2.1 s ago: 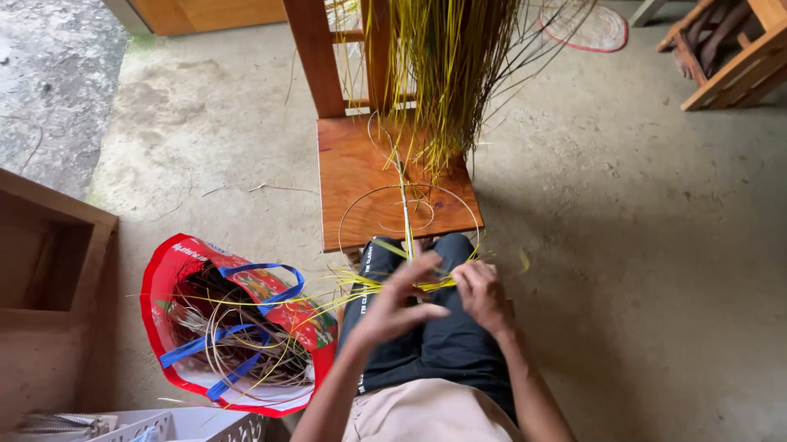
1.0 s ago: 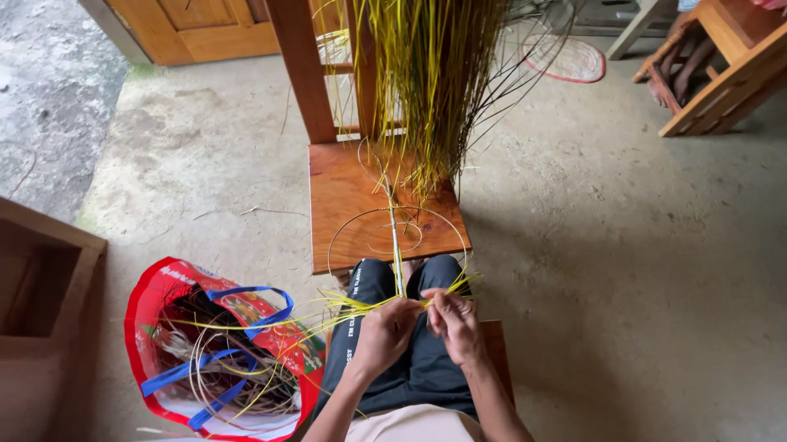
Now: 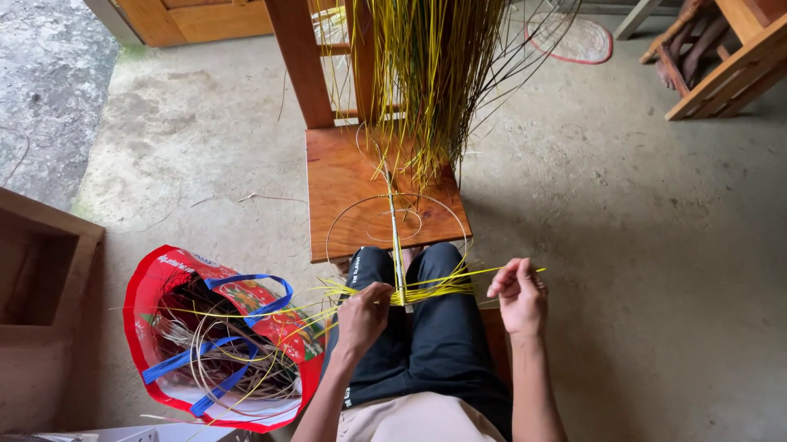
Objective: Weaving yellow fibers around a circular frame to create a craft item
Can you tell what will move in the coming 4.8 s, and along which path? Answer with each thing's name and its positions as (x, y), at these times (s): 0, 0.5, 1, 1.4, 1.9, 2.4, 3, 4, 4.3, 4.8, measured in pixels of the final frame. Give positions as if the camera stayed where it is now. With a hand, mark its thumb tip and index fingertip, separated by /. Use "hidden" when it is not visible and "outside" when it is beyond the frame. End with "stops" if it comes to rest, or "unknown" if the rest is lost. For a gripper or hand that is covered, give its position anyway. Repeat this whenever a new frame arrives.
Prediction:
long yellow fiber strand: (461, 275) (498, 270) (409, 288) (416, 290) (416, 293) (408, 298) (410, 295) (394, 287) (400, 286) (411, 284)
left hand: (386, 295)/(391, 292) (371, 295)/(376, 293) (400, 286)/(399, 288) (404, 290)/(403, 291) (405, 288)/(406, 289) (380, 290)/(378, 288) (403, 291)/(398, 286) (398, 284)/(397, 285) (370, 278)/(377, 277) (315, 280)/(327, 279)
right hand: (528, 262)/(510, 268) (608, 262)/(587, 256) (415, 284)/(413, 284) (427, 287)/(427, 289) (425, 291)/(427, 292) (420, 291)/(418, 295) (414, 291)/(413, 291) (414, 295)/(414, 291) (424, 287)/(421, 281) (493, 271)/(485, 268)

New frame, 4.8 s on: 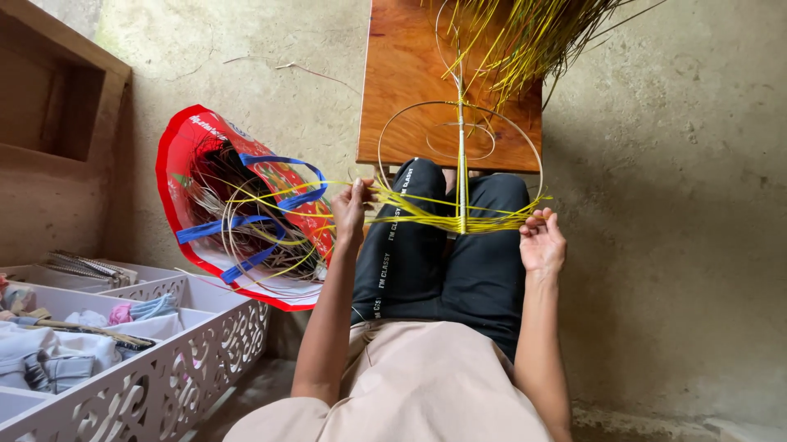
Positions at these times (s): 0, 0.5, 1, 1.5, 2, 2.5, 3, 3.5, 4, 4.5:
long yellow fiber strand: (461, 205) (495, 211) (445, 211) (448, 211) (462, 203) (467, 200) (444, 206) (450, 187) (450, 177) (500, 114)
left hand: (359, 179)/(371, 180) (353, 191)/(363, 194) (439, 209)/(437, 205) (431, 211)/(423, 213) (423, 210)/(415, 213) (431, 222)/(431, 215) (424, 188)/(434, 184) (467, 206)/(470, 204) (472, 196)/(470, 196) (486, 122)/(495, 147)
right hand: (554, 211)/(545, 206) (568, 204)/(570, 197) (454, 211)/(452, 211) (463, 210)/(464, 212) (523, 203)/(537, 185) (471, 204)/(472, 195) (465, 200)/(460, 205) (453, 222)/(451, 215) (458, 205)/(458, 202) (435, 212)/(437, 220)

